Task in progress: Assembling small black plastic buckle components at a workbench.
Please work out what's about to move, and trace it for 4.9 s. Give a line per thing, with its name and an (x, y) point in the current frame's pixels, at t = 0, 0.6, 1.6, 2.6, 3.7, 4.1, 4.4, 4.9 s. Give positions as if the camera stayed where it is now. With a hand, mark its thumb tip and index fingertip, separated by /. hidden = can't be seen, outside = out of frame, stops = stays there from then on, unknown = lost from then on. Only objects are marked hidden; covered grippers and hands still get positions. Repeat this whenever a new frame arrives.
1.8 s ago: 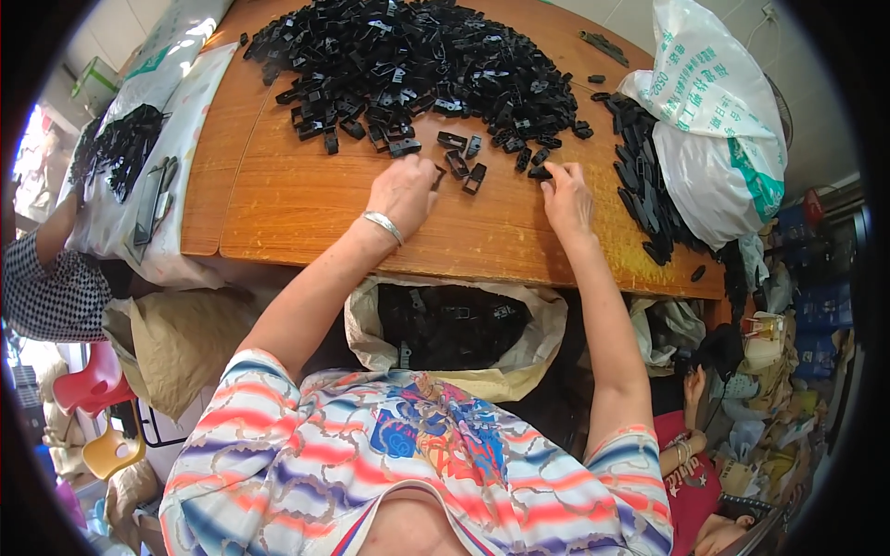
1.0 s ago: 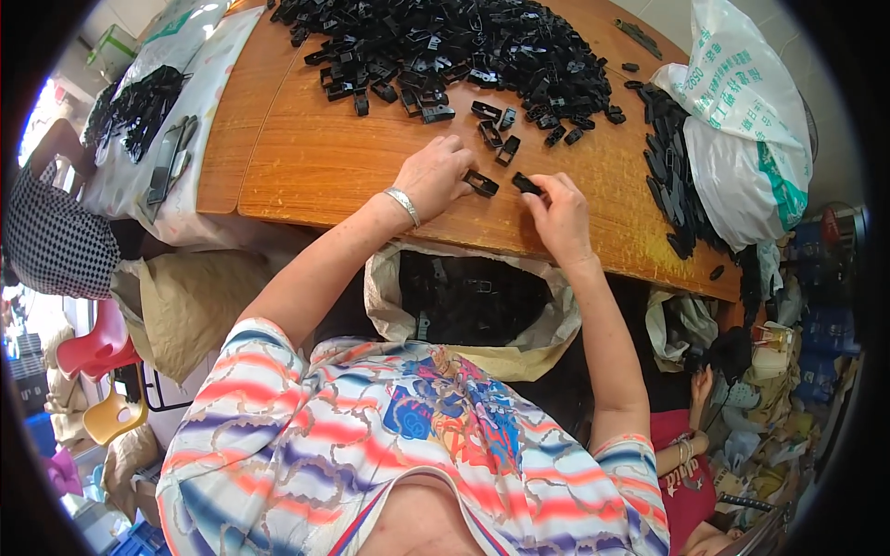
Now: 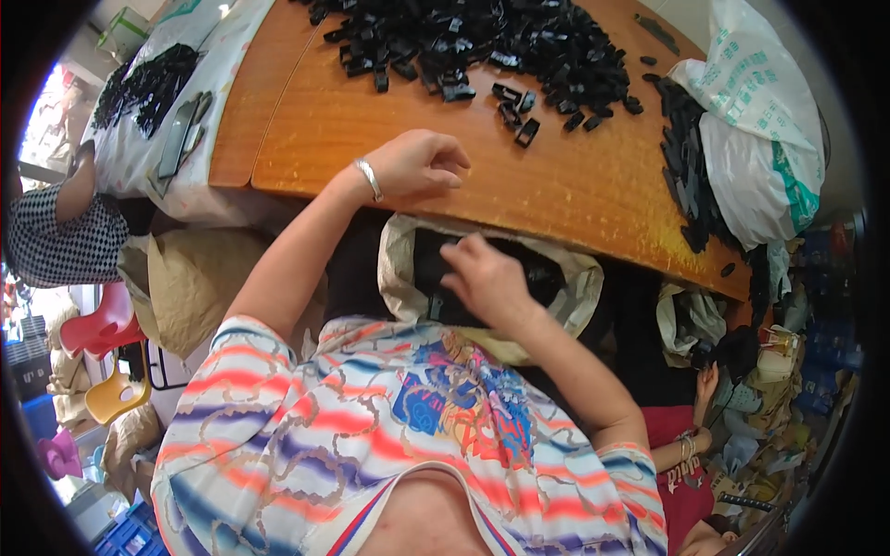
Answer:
black plastic buckle frame: (509, 115) (510, 140) (491, 162) hidden hidden hidden hidden hidden
black plastic buckle insert: hidden (569, 134) (496, 166) hidden hidden hidden hidden hidden
black plastic buckle frame: (527, 132) (527, 132) (527, 132) (520, 160) (505, 158) (506, 163) (513, 229) hidden
black plastic buckle insert: hidden hidden hidden (588, 124) (520, 164) (510, 170) (515, 234) hidden
black plastic buckle frame: (506, 93) (506, 93) (506, 93) (506, 93) (506, 93) (506, 93) (506, 93) (509, 113)
left hand: (455, 190)/(463, 175) (496, 138)/(502, 128) (488, 169)/(487, 152) (497, 167)/(503, 151) (495, 169)/(494, 154) (495, 168)/(495, 154) (487, 173)/(492, 155) (494, 115)/(498, 109)
right hand: (453, 272)/(452, 246) (573, 138)/(570, 126) (505, 175)/(501, 155) (582, 128)/(591, 118) (518, 170)/(518, 152) (516, 179)/(512, 156) (514, 194)/(519, 186) (539, 134)/(540, 124)

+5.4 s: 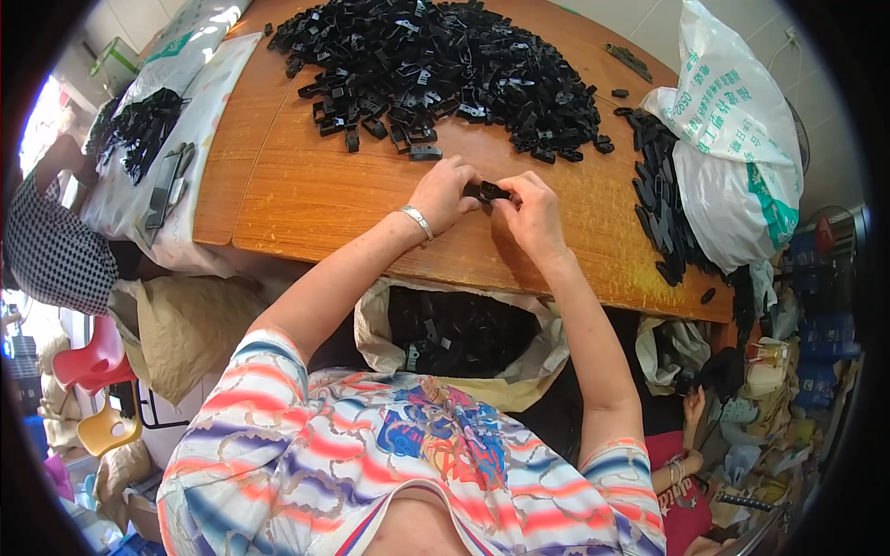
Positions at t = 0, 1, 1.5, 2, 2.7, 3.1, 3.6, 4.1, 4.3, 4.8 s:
black plastic buckle frame: (424, 152) (429, 154) (487, 203) (497, 195) (477, 198) (459, 296) hidden hidden hidden hidden
black plastic buckle insert: hidden hidden (535, 156) (510, 195) (483, 201) (466, 296) hidden hidden hidden hidden
black plastic buckle frame: hidden hidden hidden hidden hidden hidden (450, 172) (469, 197) (474, 197) (465, 198)
black plastic buckle insert: hidden hidden hidden hidden hidden hidden (542, 160) (515, 200) (519, 206) (476, 198)
left hand: (473, 201)/(475, 182) (422, 153)/(427, 148) (480, 195)/(484, 184) (496, 189)/(500, 181) (470, 199)/(473, 184) (399, 161)/(413, 147) (443, 183)/(436, 174) (456, 204)/(457, 182) (459, 204)/(457, 187) (458, 204)/(458, 189)
right hand: (498, 201)/(499, 185) (474, 289)/(476, 269) (537, 162)/(535, 148) (502, 201)/(504, 187) (485, 210)/(487, 188) (470, 304)/(469, 281) (543, 165)/(545, 148) (518, 199)/(531, 201) (521, 199)/(516, 187) (479, 205)/(475, 188)

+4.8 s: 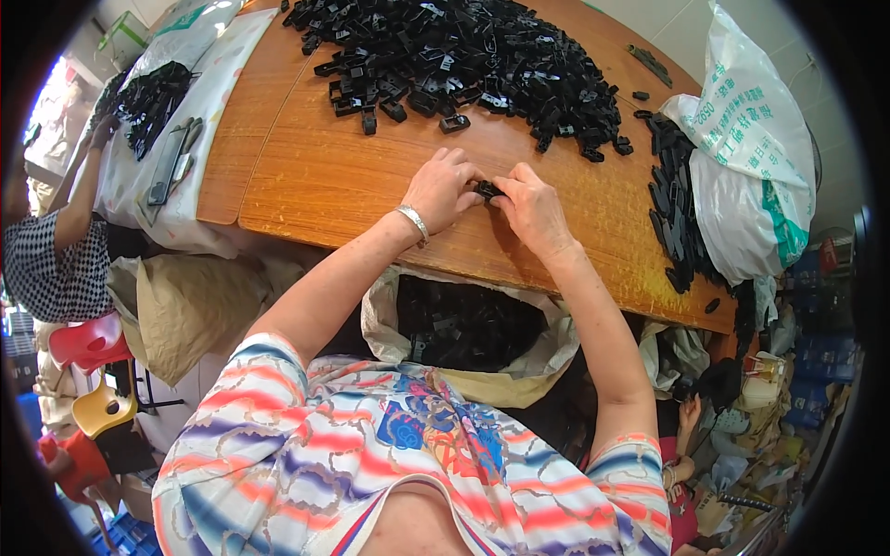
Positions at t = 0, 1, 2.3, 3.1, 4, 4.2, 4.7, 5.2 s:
black plastic buckle frame: (455, 122) (470, 131) (483, 175) hidden hidden hidden hidden hidden
black plastic buckle insert: hidden (546, 136) (498, 178) hidden hidden hidden hidden hidden
black plastic buckle frame: hidden hidden hidden (436, 108) (479, 186) (482, 186) (473, 184) (475, 183)
black plastic buckle insert: hidden hidden (544, 157) (544, 157) (534, 174) (534, 176) (483, 185) (480, 186)
left hand: (475, 194)/(476, 180) (464, 136)/(456, 126) (476, 183)/(477, 167) (424, 112)/(435, 94) (473, 194)/(475, 169) (473, 195)/(471, 174) (471, 192)/(469, 178) (475, 188)/(472, 171)
right hand: (497, 198)/(494, 180) (542, 142)/(554, 133) (497, 183)/(495, 167) (508, 258)/(509, 243) (534, 183)/(541, 165) (535, 183)/(533, 167) (491, 189)/(486, 175) (489, 192)/(485, 169)

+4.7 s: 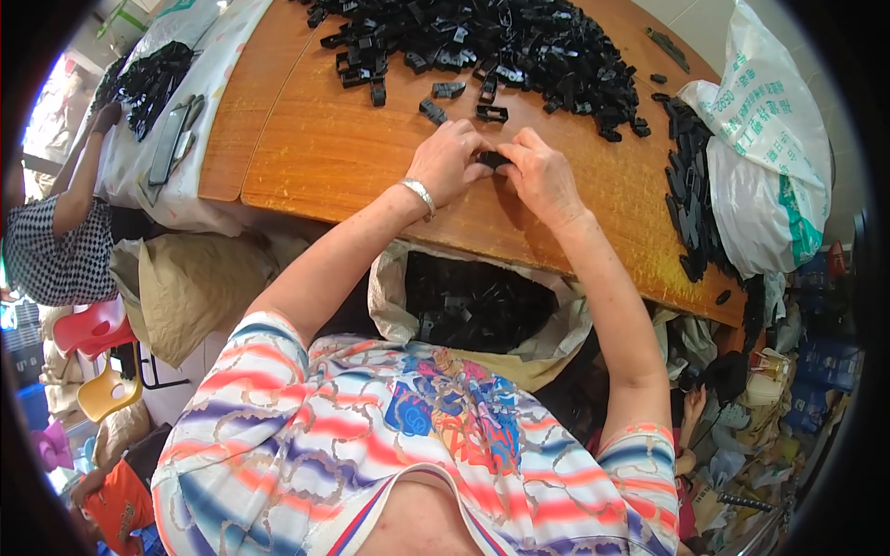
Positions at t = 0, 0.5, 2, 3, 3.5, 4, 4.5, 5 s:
black plastic buckle frame: (432, 111) (432, 111) (432, 111) (432, 111) (443, 118) (494, 167) (497, 163) (507, 170)
black plastic buckle insert: hidden hidden hidden hidden hidden (581, 155) (521, 162) (538, 177)
left hand: (484, 166)/(483, 152) (488, 163)/(486, 145) (393, 250)/(396, 246) (447, 310)/(473, 291) (429, 116)/(438, 108) (483, 164)/(490, 146) (484, 165)/(489, 151) (497, 175)/(501, 153)
right hand: (506, 164)/(501, 149) (504, 167)/(500, 143) (522, 295)/(530, 268) (506, 331)/(511, 293) (600, 184)/(601, 175) (578, 162)/(591, 161) (520, 172)/(529, 160) (536, 187)/(546, 176)

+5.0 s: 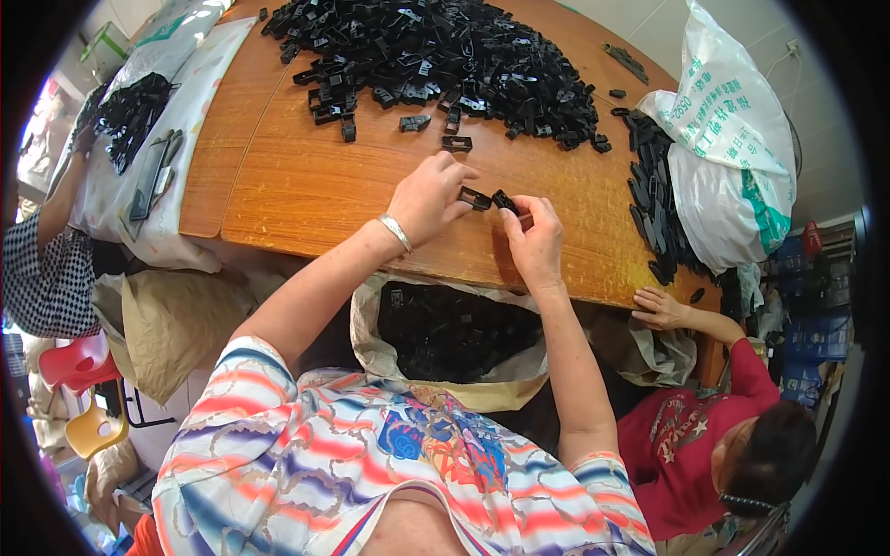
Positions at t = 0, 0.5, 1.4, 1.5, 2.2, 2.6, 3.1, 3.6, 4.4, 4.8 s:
black plastic buckle frame: (474, 199) (471, 199) (473, 225) (472, 232) hidden hidden hidden hidden hidden hidden
black plastic buckle insert: (505, 203) (481, 201) (479, 226) (478, 233) hidden hidden hidden hidden hidden hidden
black plastic buckle frame: (456, 143) (456, 143) (456, 143) (456, 143) (468, 161) (468, 161) (471, 189) (460, 213) (453, 210) (450, 235)
black plastic buckle insert: hidden hidden hidden hidden hidden hidden hidden (518, 216) (468, 213) (457, 238)
bunch of black plastic buckle parts: hidden hidden hidden hidden (573, 130) (533, 141) (522, 163) stops
left hand: (465, 205)/(468, 183) (465, 209)/(465, 192) (467, 200)/(455, 198) (466, 207)/(454, 204) (459, 175)/(459, 157) (462, 175)/(461, 157) (463, 197)/(470, 180) (449, 222)/(456, 201) (449, 222)/(453, 204) (445, 249)/(449, 228)
right hand: (503, 213)/(512, 202) (486, 206)/(486, 187) (479, 236)/(478, 214) (476, 248)/(476, 228) (592, 141)/(604, 133) (551, 136)/(561, 128) (557, 191)/(557, 182) (517, 229)/(525, 215) (472, 221)/(475, 207) (466, 252)/(465, 235)

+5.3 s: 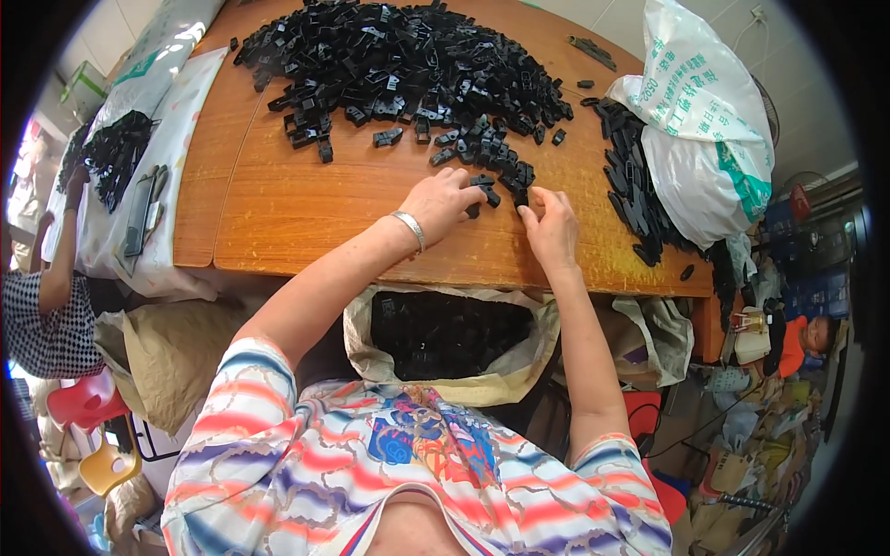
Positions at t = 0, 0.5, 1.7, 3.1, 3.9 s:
black plastic buckle frame: (387, 136) (391, 134) (450, 219) hidden hidden
black plastic buckle insert: (521, 199) (516, 205) (465, 221) hidden hidden
black plastic buckle frames: hidden hidden hidden (335, 140) (411, 193)
left hand: (461, 211)/(478, 196) (397, 142)/(391, 121) (442, 227)/(445, 209) (345, 138)/(323, 117) (409, 208)/(409, 185)
right hand: (523, 208)/(532, 194) (509, 212)/(518, 202) (462, 228)/(465, 211) (489, 221)/(492, 208) (470, 216)/(471, 193)

